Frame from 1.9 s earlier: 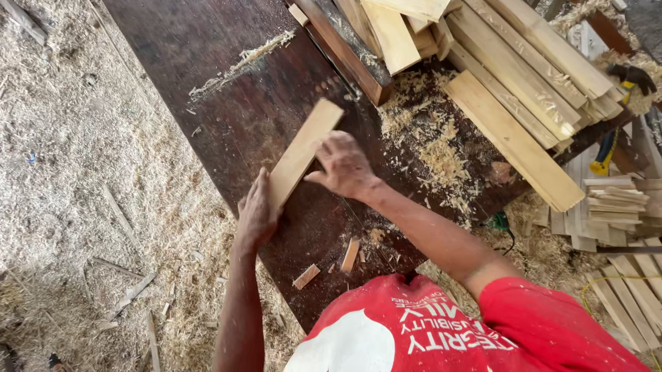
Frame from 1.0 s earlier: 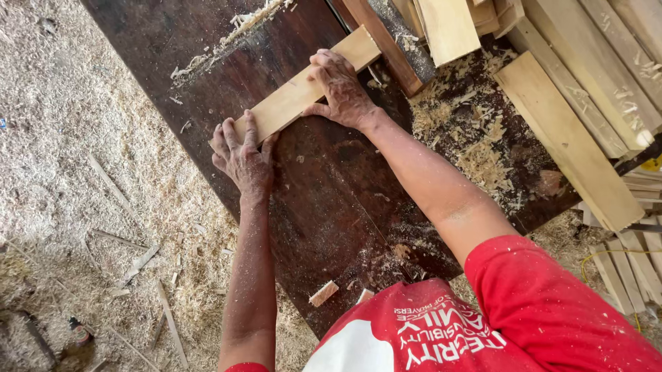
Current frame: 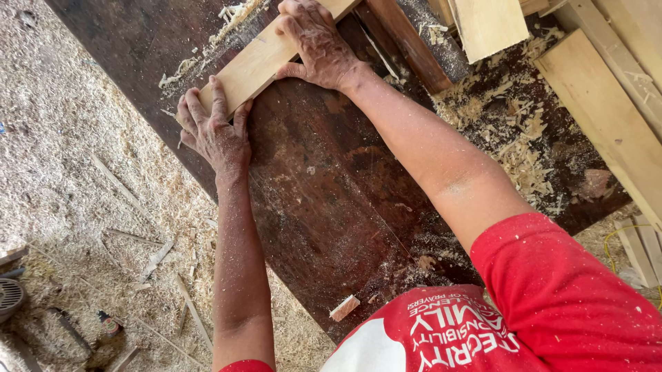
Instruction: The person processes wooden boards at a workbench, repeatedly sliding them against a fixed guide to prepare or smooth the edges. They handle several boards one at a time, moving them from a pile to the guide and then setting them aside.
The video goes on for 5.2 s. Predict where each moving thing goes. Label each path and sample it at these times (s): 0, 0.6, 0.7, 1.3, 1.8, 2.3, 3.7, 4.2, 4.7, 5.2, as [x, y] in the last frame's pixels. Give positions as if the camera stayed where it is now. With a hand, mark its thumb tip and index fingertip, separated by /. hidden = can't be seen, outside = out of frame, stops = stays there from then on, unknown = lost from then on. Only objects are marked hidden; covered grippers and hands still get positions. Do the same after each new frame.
wide pale wooden board: [267, 57] [296, 106] [324, 136] [407, 209] outside hidden hidden hidden hidden hidden
wide pale wooden board: [610, 124] [610, 124] [610, 124] [610, 124] [610, 124] [624, 148] [341, 200] [317, 151] [306, 107] [294, 83]
left hand: [251, 104]/[213, 82] [270, 153]/[238, 128] [290, 178]/[263, 153] [315, 223]/[292, 201] [317, 227]/[294, 214] [300, 230]/[279, 219] [341, 207]/[297, 177] [318, 167]/[276, 144] [308, 132]/[266, 105] [296, 107]/[254, 81]
right hand: [271, 77]/[282, 29] [300, 129]/[313, 85] [323, 160]/[341, 118] [453, 244]/[477, 210] outside [585, 129]/[648, 110] [352, 196]/[353, 159] [329, 158]/[330, 119] [314, 122]/[316, 81] [301, 96]/[304, 56]

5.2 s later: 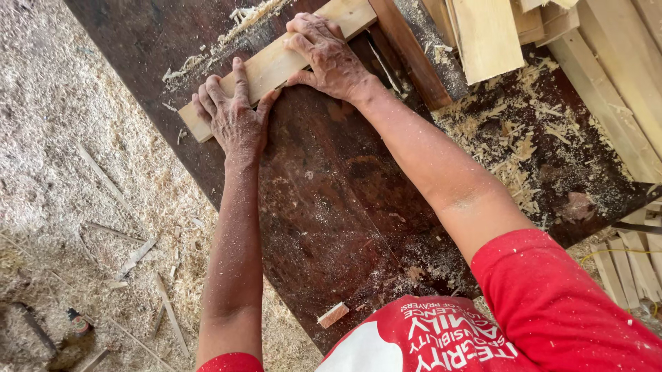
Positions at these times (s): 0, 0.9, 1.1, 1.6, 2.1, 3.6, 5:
wide pale wooden board: [277, 67] [281, 70] [312, 139] [355, 291] [331, 204] [293, 59] hidden
left hand: [278, 93]/[236, 62] [265, 86]/[230, 48] [274, 121]/[234, 83] [339, 217]/[315, 182] [284, 182]/[239, 162] [253, 107]/[205, 87] [375, 215]/[345, 190]
right hand: [284, 82]/[290, 41] [279, 76]/[289, 32] [306, 137]/[319, 93] [317, 224]/[316, 200] [316, 170]/[315, 110] [284, 86]/[282, 27] outside

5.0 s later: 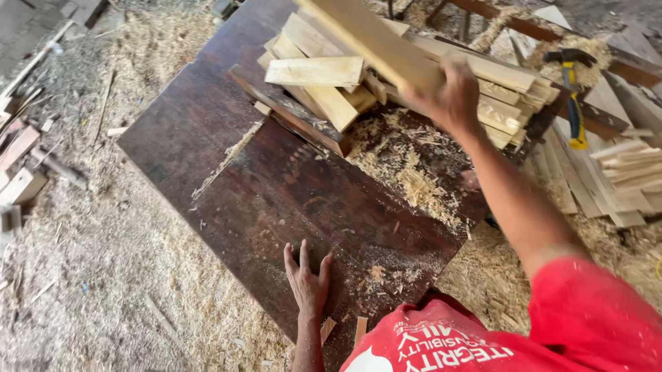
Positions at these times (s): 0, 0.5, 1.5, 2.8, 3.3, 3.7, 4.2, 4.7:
narrow pale wooden strip: hidden hidden [414, 198] [288, 265] [297, 256] [282, 219] [275, 202] [268, 197]
left hand: [328, 255]/[301, 240] [318, 257]/[298, 246] [334, 256]/[320, 237] [260, 296]/[232, 281] [286, 276]/[263, 270] [274, 240]/[252, 243] [266, 225]/[246, 227] [260, 216]/[241, 219]
right hand: [408, 88]/[433, 74] [441, 115]/[455, 115] [461, 229]/[470, 233] [328, 244]/[332, 227] [306, 258]/[305, 238] [284, 226]/[288, 202] [276, 209]/[281, 188] [270, 203]/[276, 182]

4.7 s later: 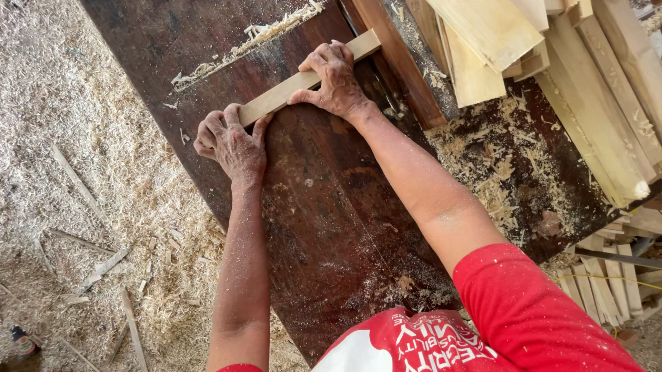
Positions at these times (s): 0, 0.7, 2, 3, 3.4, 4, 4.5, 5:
narrow pale wooden strip: [288, 91] [285, 84] [302, 150] [297, 98] [299, 93] [297, 85] [336, 141] [471, 242]
left hand: [269, 117]/[238, 110] [267, 104]/[231, 91] [279, 163]/[248, 151] [267, 129]/[241, 119] [268, 124]/[240, 114] [265, 117]/[238, 107] [291, 159]/[269, 143] [418, 270]/[423, 225]
right hand: [289, 102]/[305, 70] [286, 92]/[306, 60] [313, 135]/[326, 107] [300, 109]/[318, 74] [300, 102]/[318, 69] [298, 93]/[313, 61] [334, 148]/[356, 119] [487, 256]/[503, 253]

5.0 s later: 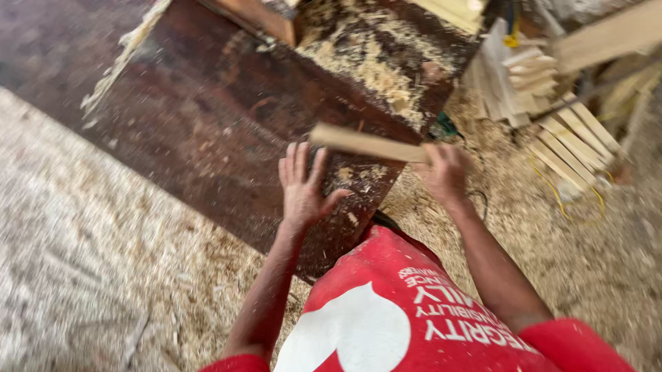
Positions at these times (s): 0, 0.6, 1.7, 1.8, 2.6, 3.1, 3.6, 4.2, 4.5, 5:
narrow pale wooden strip: [378, 147] [404, 70] [402, 63] stops
narrow pale wooden strip: hidden hidden hidden hidden [306, 148] [250, 154] [233, 134] [214, 117] [208, 111] [212, 109]
left hand: [347, 191]/[322, 147] [313, 187]/[281, 165] [251, 250]/[224, 256] [251, 252]/[223, 257] [312, 201]/[281, 178] [250, 182]/[218, 174] [226, 159]/[204, 156] [207, 144]/[187, 142] [200, 135]/[178, 135] [203, 137]/[180, 130]
right hand: [416, 161]/[425, 151] [434, 103]/[444, 89] [346, 71]/[358, 44] [373, 57]/[385, 33] [366, 154]/[366, 138] [277, 136]/[261, 121] [243, 140]/[244, 107] [222, 124]/[224, 92] [216, 120]/[218, 86] [218, 114]/[225, 85]

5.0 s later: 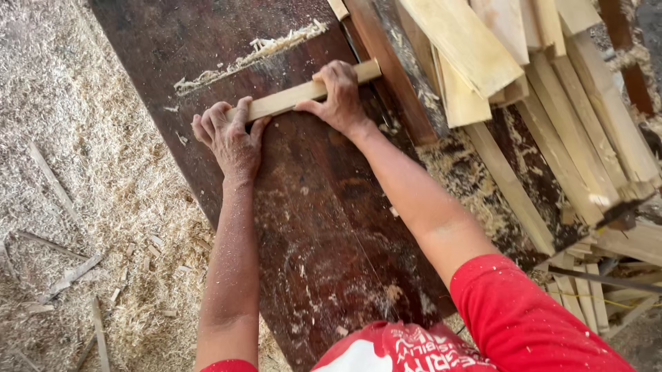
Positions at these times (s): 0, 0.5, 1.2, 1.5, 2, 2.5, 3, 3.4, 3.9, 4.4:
narrow pale wooden strip: [292, 98] [310, 191] [312, 165] [309, 142] [306, 130] [306, 107] [308, 98] [303, 90] [299, 81] [307, 106]
left hand: [267, 122]/[246, 102] [339, 213]/[301, 188] [290, 189]/[261, 174] [284, 163]/[262, 151] [279, 157]/[259, 144] [272, 135]/[252, 120] [274, 125]/[252, 112] [270, 122]/[246, 106] [270, 109]/[245, 95] [270, 133]/[250, 119]
right hand: [295, 107]/[319, 81] [319, 266]/[340, 221] [315, 173]/[331, 146] [318, 148]/[334, 123] [312, 137]/[326, 109] [308, 120]/[324, 92] [307, 112]/[324, 81] [304, 103]/[319, 74] [301, 94]/[316, 65] [311, 123]/[329, 97]

